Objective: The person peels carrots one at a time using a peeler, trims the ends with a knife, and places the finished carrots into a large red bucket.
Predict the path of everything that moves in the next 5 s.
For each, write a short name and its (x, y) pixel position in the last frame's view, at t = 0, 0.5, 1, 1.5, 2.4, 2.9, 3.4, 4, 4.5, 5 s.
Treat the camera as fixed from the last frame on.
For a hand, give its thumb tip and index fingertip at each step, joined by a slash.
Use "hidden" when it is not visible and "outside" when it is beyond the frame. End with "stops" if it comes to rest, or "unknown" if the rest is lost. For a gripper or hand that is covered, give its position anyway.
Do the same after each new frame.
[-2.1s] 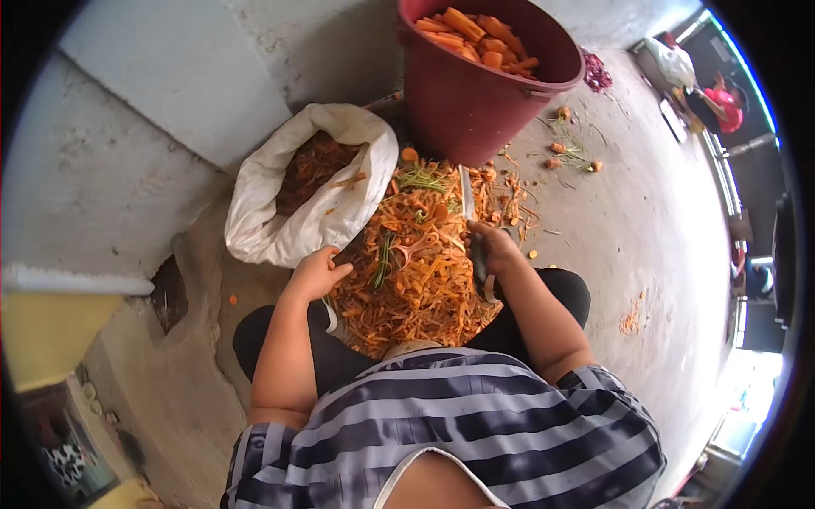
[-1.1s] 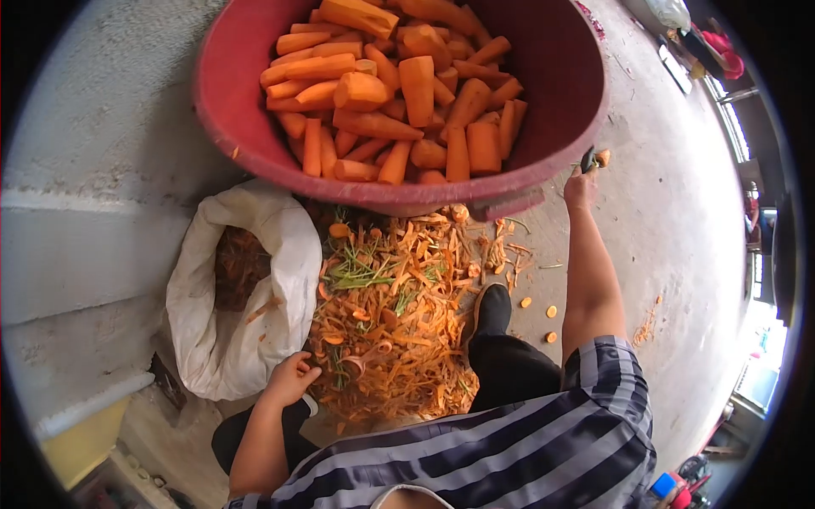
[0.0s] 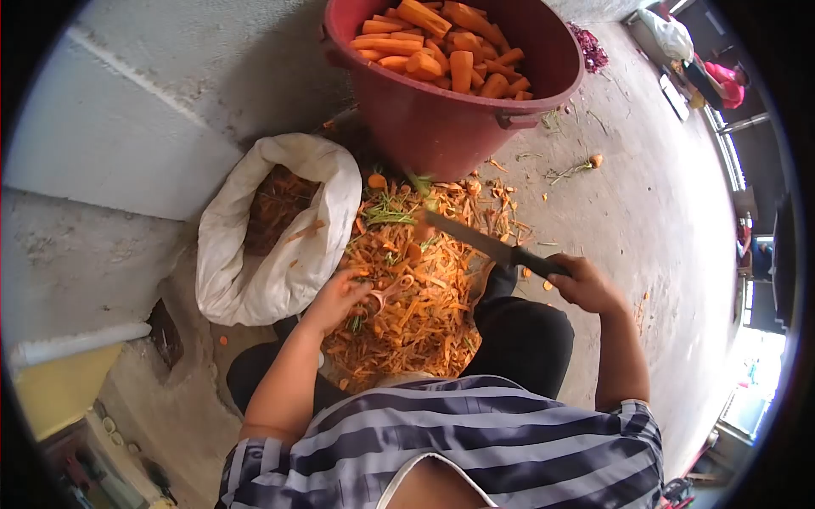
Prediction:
large knife with black handle: (494, 248) (398, 392) (385, 402) (315, 426) (306, 383) (409, 357) (389, 253) (392, 245) stops
orange Y-shaped peeler: (386, 291) (386, 291) (386, 291) (386, 291) (386, 291) (386, 291) (386, 291) (386, 291) (380, 292) (371, 302)
short thick carrot: (425, 227) (329, 336) (321, 397) (344, 438) (350, 368) (322, 365) (291, 315) (292, 311) (297, 310) (298, 319)
left hand: (367, 286)/(363, 272) (334, 376)/(338, 357) (339, 452)/(327, 436) (371, 507)/(346, 483) (363, 411)/(353, 394) (317, 406)/(310, 388) (262, 312)/(283, 312) (258, 310)/(284, 301) (269, 313)/(277, 302) (278, 326)/(282, 314)
right hand: (553, 279)/(547, 270) (446, 426)/(446, 409) (397, 467)/(415, 423) (350, 500)/(373, 447) (346, 431)/(363, 418) (401, 356)/(406, 371) (386, 278)/(396, 268) (381, 295)/(381, 286) (380, 306)/(382, 295) (363, 316)/(358, 301)

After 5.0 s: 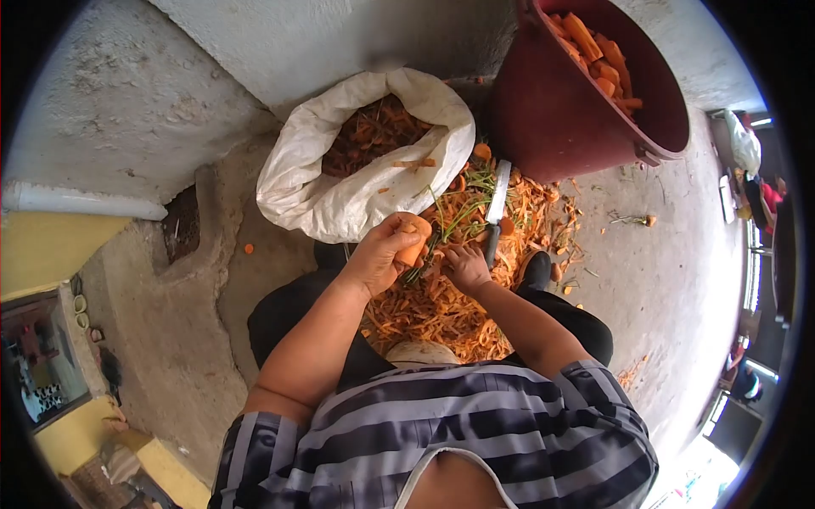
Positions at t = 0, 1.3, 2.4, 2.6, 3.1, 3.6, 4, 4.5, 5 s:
orange Y-shaped peeler: (448, 258) (512, 207) (525, 194) (528, 191) (537, 188) (512, 209) (511, 210) (532, 192) (526, 202)
short thick carrot: (413, 239) (437, 191) (469, 217) (475, 215) (478, 225) (470, 234) (472, 237) (474, 229) (468, 227)
left hand: (416, 233)/(417, 223) (428, 164)/(446, 177) (465, 193)/(480, 199) (471, 199)/(486, 204) (473, 201)/(490, 212) (469, 205)/(486, 214) (468, 203)/(485, 212) (467, 207)/(482, 211) (457, 204)/(475, 207)
right hand: (445, 266)/(445, 251) (533, 217)/(528, 188) (550, 201)/(555, 185) (567, 176)/(562, 174) (559, 168)/(555, 173) (539, 176)/(537, 178) (534, 178)/(533, 183) (550, 169)/(550, 173) (551, 172)/(547, 177)

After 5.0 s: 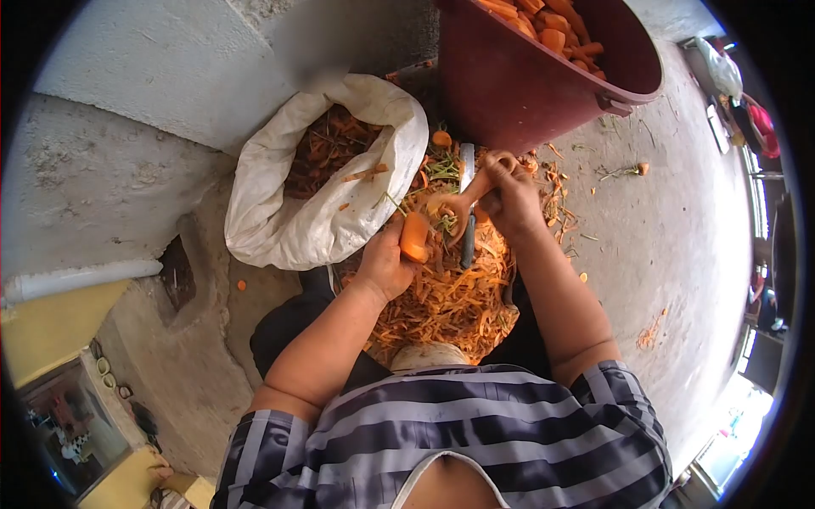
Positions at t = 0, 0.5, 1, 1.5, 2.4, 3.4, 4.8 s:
large knife with black handle: (467, 214) (467, 214) (467, 214) (462, 193) (402, 183) (402, 191) (419, 200)
orange Y-shaped peeler: (466, 200) (457, 206) (474, 183) (425, 199) hidden hidden hidden
short thick carrot: (415, 237) (419, 246) (415, 236) (377, 225) (398, 230) (407, 230) (372, 221)
left hand: (398, 216)/(419, 213) (407, 216)/(426, 213) (399, 211)/(421, 216) (352, 201)/(385, 202) (363, 191)/(415, 197) (367, 189)/(417, 199) (350, 205)/(372, 206)
right hand: (490, 157)/(489, 162) (472, 168)/(474, 173) (492, 155)/(492, 161) (459, 227)/(476, 202) (418, 247)/(447, 223) (412, 243)/(435, 235) (442, 222)/(454, 223)

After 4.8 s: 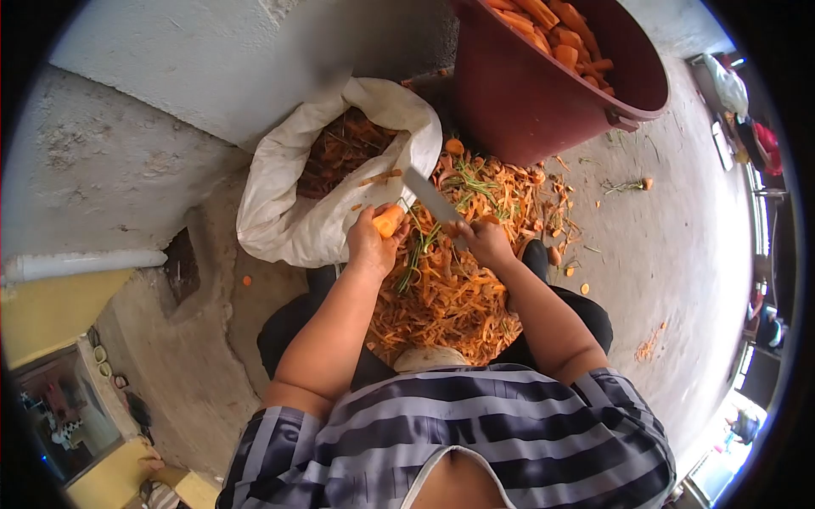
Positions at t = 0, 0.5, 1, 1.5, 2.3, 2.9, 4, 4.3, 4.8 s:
large knife with black handle: (436, 204) (454, 204) stops
orange Y-shaped peeler: hidden (455, 169) (468, 187) (476, 213) (468, 210) (477, 203) (510, 183) (449, 262) (437, 234)
short thick carrot: (388, 221) (377, 223) (388, 223) (409, 231) (412, 232) (428, 232) (446, 265) (435, 254) (416, 235)
left hand: (369, 204)/(389, 206) (356, 200)/(382, 201) (373, 201)/(391, 200) (368, 195)/(414, 209) (368, 196)/(425, 206) (413, 193)/(441, 195) (416, 208)/(421, 208) (377, 204)/(383, 205) (405, 225)/(411, 226)
right hand: (455, 226)/(466, 228) (439, 170)/(451, 162) (465, 205)/(473, 206) (479, 200)/(478, 199) (460, 211)/(460, 204) (477, 192)/(477, 190) (499, 177)/(499, 180) (439, 278)/(432, 269) (421, 249)/(437, 250)

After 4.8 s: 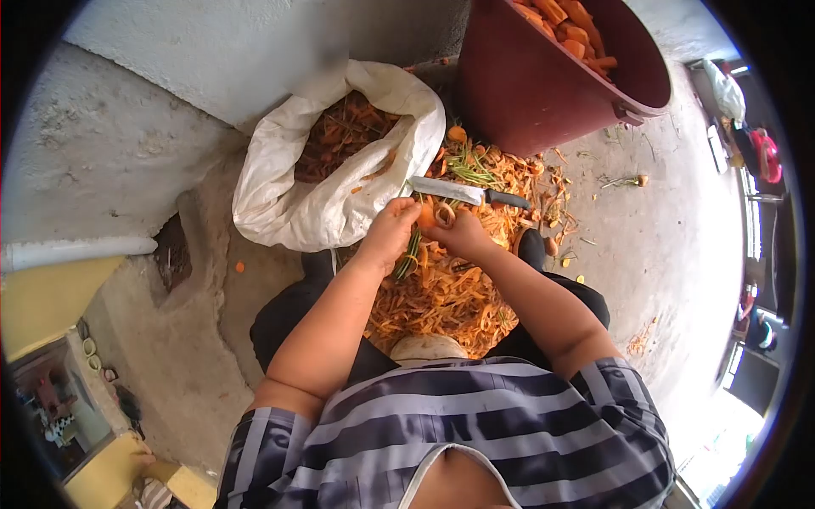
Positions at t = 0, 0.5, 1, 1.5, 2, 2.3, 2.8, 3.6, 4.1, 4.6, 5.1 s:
orange Y-shaped peeler: (444, 216) (520, 183) (504, 180) (509, 177) (491, 188) (504, 177) (491, 182) (511, 173) (508, 175) (492, 185) (510, 174)
short thick carrot: (425, 216) (442, 208) (450, 211) (453, 215) (448, 216) (449, 213) (454, 210) stops
left hand: (415, 206)/(420, 206) (417, 177)/(446, 190) (408, 172)/(451, 195) (408, 176)/(453, 200) (403, 176)/(451, 197) (406, 175)/(451, 196) (421, 173)/(461, 185) (414, 177)/(460, 195) (429, 178)/(462, 192) (419, 174)/(461, 187) (415, 178)/(456, 196)
right hand: (428, 231)/(443, 233) (532, 150)/(518, 167) (503, 159)/(504, 168) (509, 156)/(511, 166) (494, 167)/(496, 174) (509, 156)/(512, 162) (498, 161)/(495, 172) (511, 155)/(513, 163) (510, 155)/(512, 163) (498, 161)/(497, 171) (516, 153)/(517, 160)

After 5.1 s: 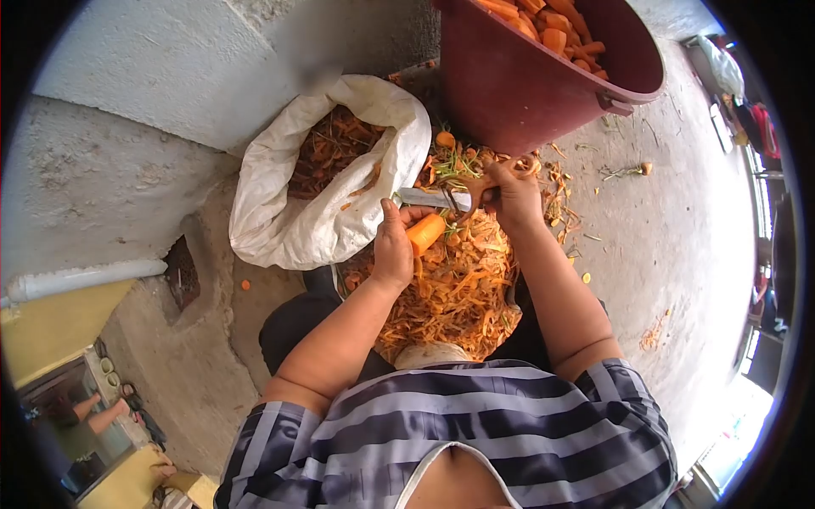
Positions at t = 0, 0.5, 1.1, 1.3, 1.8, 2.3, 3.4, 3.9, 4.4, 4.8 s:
large knife with black handle: (446, 200) (446, 200) (446, 200) (446, 200) (446, 200) (446, 200) (471, 234) (443, 184) (426, 199) (433, 187)
orange Y-shaped peeler: (481, 186) (469, 194) (484, 184) (479, 186) (487, 185) (480, 210) (439, 258) hidden hidden hidden
left hand: (382, 201)/(430, 213) (383, 195)/(427, 204) (389, 200)/(435, 210) (390, 201)/(433, 209) (395, 196)/(431, 211) (408, 198)/(421, 205) (411, 217)/(418, 229) (425, 217)/(437, 223) stops
right hand: (489, 162)/(492, 169) (485, 164)/(485, 174) (486, 163)/(490, 169) (485, 162)/(488, 171) (502, 157)/(503, 162) (468, 190)/(475, 203) (487, 233)/(479, 223) (430, 257)/(471, 215) (421, 258)/(462, 226) (425, 253)/(469, 222)

